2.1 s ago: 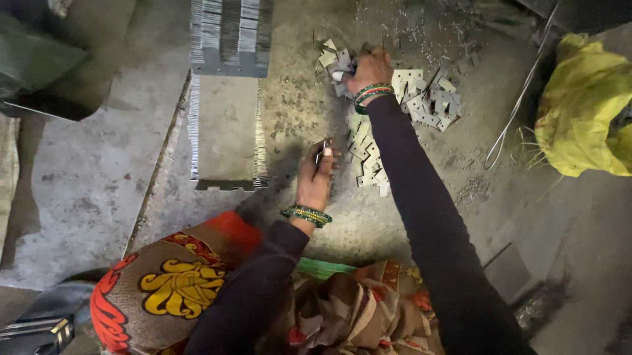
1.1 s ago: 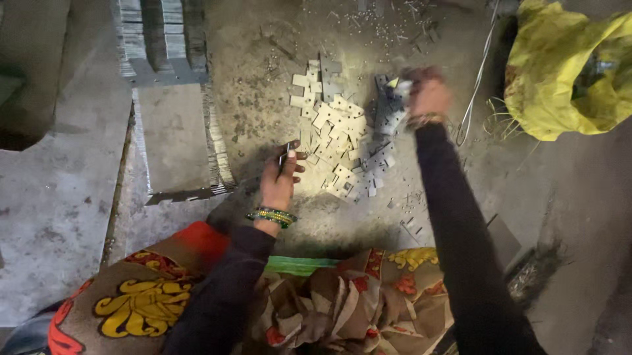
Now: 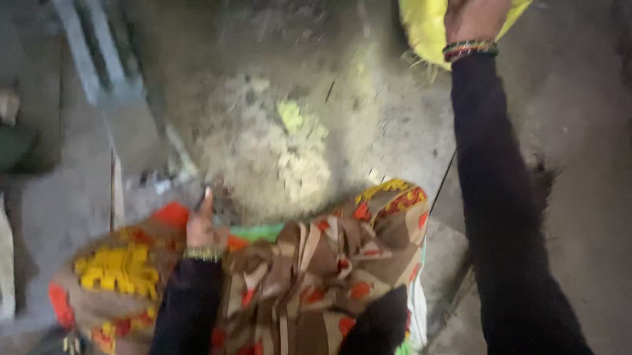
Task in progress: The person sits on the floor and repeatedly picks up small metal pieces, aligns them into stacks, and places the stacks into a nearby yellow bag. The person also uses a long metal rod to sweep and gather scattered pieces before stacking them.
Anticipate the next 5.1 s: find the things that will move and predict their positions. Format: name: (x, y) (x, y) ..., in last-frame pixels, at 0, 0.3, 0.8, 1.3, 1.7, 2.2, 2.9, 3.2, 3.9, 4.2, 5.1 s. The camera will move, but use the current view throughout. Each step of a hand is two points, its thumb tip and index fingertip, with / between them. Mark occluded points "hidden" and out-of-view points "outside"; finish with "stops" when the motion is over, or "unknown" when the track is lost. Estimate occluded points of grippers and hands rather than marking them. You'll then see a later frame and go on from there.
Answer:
stack of notched metal plates: (209, 200) (207, 174) (229, 167) (236, 172) (246, 173) (244, 172) (231, 162) (229, 160) (234, 167) (235, 168) (244, 164)
left hand: (221, 214)/(212, 183) (218, 170)/(224, 163) (227, 158)/(239, 156) (224, 152)/(244, 156) (250, 159)/(261, 169) (240, 150)/(256, 169) (226, 145)/(242, 149) (220, 144)/(237, 146) (216, 146)/(238, 149) (220, 147)/(241, 151) (228, 144)/(250, 148)
right hand: (456, 26)/(467, 7) (313, 149)/(309, 135) (300, 168)/(298, 150) (278, 176)/(271, 160) (293, 186)/(282, 173) (297, 168)/(292, 143) (290, 115)/(289, 101) (266, 112)/(272, 91) (309, 144)/(305, 126) (292, 136)/(297, 127) (292, 162)/(278, 147)

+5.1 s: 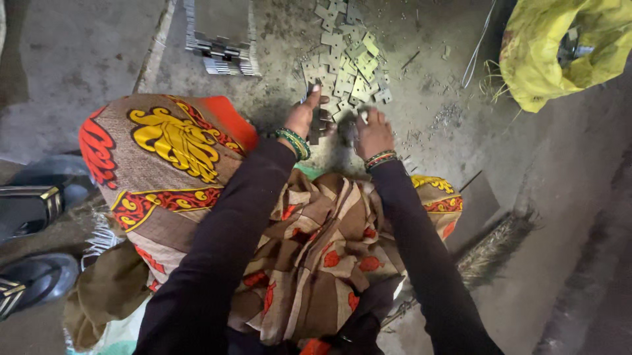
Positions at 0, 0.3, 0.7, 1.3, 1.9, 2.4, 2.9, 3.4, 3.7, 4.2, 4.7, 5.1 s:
stack of notched metal plates: (315, 113) (312, 102) (316, 111) (322, 120) (314, 116) (311, 115) (311, 117) (311, 115) (316, 118) (302, 107) (311, 105) (308, 103)
right hand: (360, 136)/(359, 116) (375, 128)/(383, 116) (345, 124)/(359, 103) (366, 131)/(373, 108) (367, 148)/(362, 129) (373, 154)/(373, 131) (371, 155)/(378, 134) (361, 149)/(367, 136) (367, 93)/(377, 72) (341, 124)/(341, 108) (378, 108)/(387, 98) (372, 105)/(375, 98)

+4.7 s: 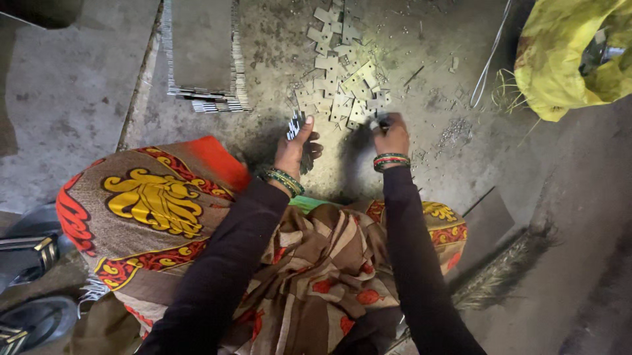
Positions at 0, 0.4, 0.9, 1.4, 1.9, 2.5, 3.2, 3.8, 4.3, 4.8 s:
stack of notched metal plates: (300, 138) (298, 134) (298, 132) (305, 139) (298, 132) (297, 134) (298, 134) (309, 137) (278, 121) (285, 123)
notched metal plate: hidden hidden hidden hidden (384, 123) (384, 123) (384, 123) (391, 124) (328, 124) hidden
left hand: (307, 119)/(311, 127) (302, 117)/(309, 125) (300, 112)/(312, 117) (299, 114)/(316, 121) (295, 112)/(307, 115) (298, 113)/(306, 114) (298, 115)/(306, 114) (310, 118)/(320, 120) (289, 111)/(285, 106) (287, 110)/(291, 104)
right hand: (377, 126)/(387, 116) (368, 128)/(373, 119) (380, 102)/(379, 80) (365, 127)/(360, 104) (354, 125)/(339, 112) (362, 130)/(351, 104) (343, 128)/(358, 106) (398, 132)/(389, 106) (328, 130)/(333, 113) (364, 151)/(354, 123)

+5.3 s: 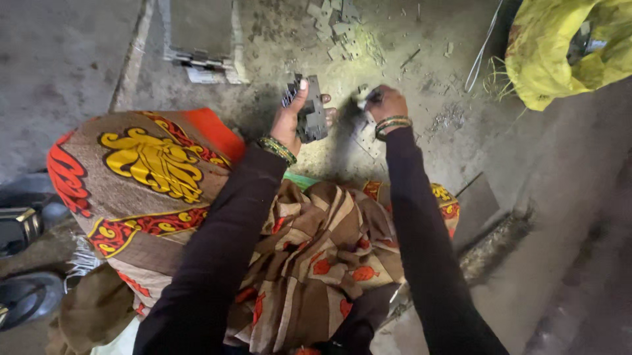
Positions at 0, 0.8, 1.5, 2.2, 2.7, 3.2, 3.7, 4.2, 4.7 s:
stack of notched metal plates: (307, 107) (310, 110) (300, 110) (328, 127) (308, 108) (308, 103) (300, 88) (310, 90) (311, 101)
left hand: (300, 84)/(316, 84) (309, 89)/(321, 92) (308, 92)/(311, 92) (330, 107)/(344, 113) (315, 90)/(322, 95) (309, 89)/(322, 90) (297, 73)/(304, 69) (293, 76)/(315, 74) (315, 90)/(322, 89)
right hand: (365, 104)/(374, 96) (363, 137)/(367, 113) (363, 163)/(372, 146) (373, 117)/(389, 108) (387, 112)/(394, 105) (364, 101)/(366, 75) (318, 39)/(327, 2) (360, 106)/(359, 80) (382, 96)/(390, 80)

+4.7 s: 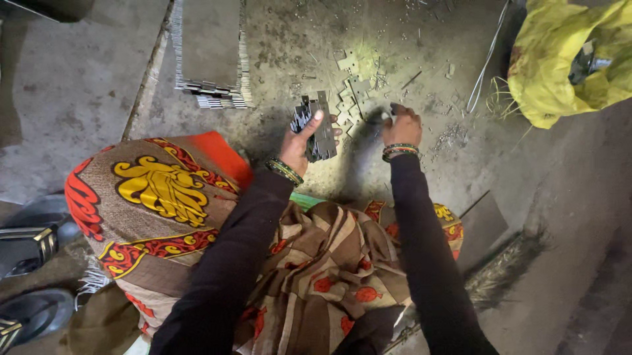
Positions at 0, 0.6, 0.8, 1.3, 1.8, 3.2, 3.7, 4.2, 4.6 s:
stack of notched metal plates: (315, 126) (301, 120) (301, 114) (303, 116) (308, 114) (314, 88) (306, 80) (308, 93) (307, 105)
left hand: (318, 116)/(326, 114) (311, 110)/(305, 104) (308, 110)/(306, 104) (305, 105)/(308, 102) (300, 101)/(312, 95) (297, 79)/(316, 73) (295, 75)/(311, 74) (300, 84)/(307, 82) (303, 107)/(305, 96)
right hand: (387, 117)/(395, 101) (344, 128)/(348, 121) (351, 113)/(359, 95) (356, 112)/(356, 104) (360, 114)/(367, 99) (375, 29)/(381, 8) outside (389, 11)/(402, 10) (378, 77)/(389, 63)

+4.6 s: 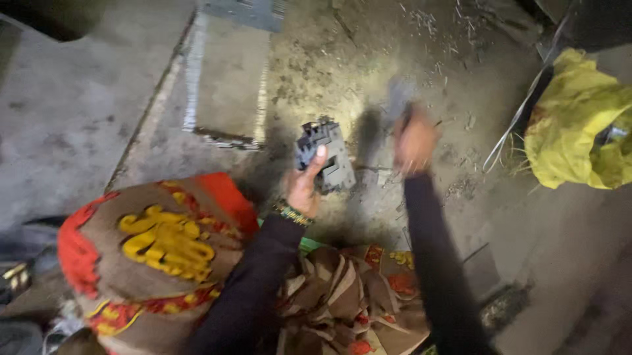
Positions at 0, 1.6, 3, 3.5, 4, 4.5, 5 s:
stack of notched metal plates: (325, 155) (306, 151) (335, 177) (335, 170) (346, 155) (280, 20) (264, 12)
left hand: (320, 158)/(323, 144) (300, 152)/(307, 138) (328, 206)/(335, 171) (328, 201)/(333, 162) (329, 186)/(328, 146) (257, 66)/outside (251, 53)/outside
right hand: (398, 122)/(412, 110) (344, 210)/(345, 195) (341, 200)/(373, 170) (331, 198)/(364, 166) (346, 180)/(365, 142) (279, 68)/outside (254, 38)/outside

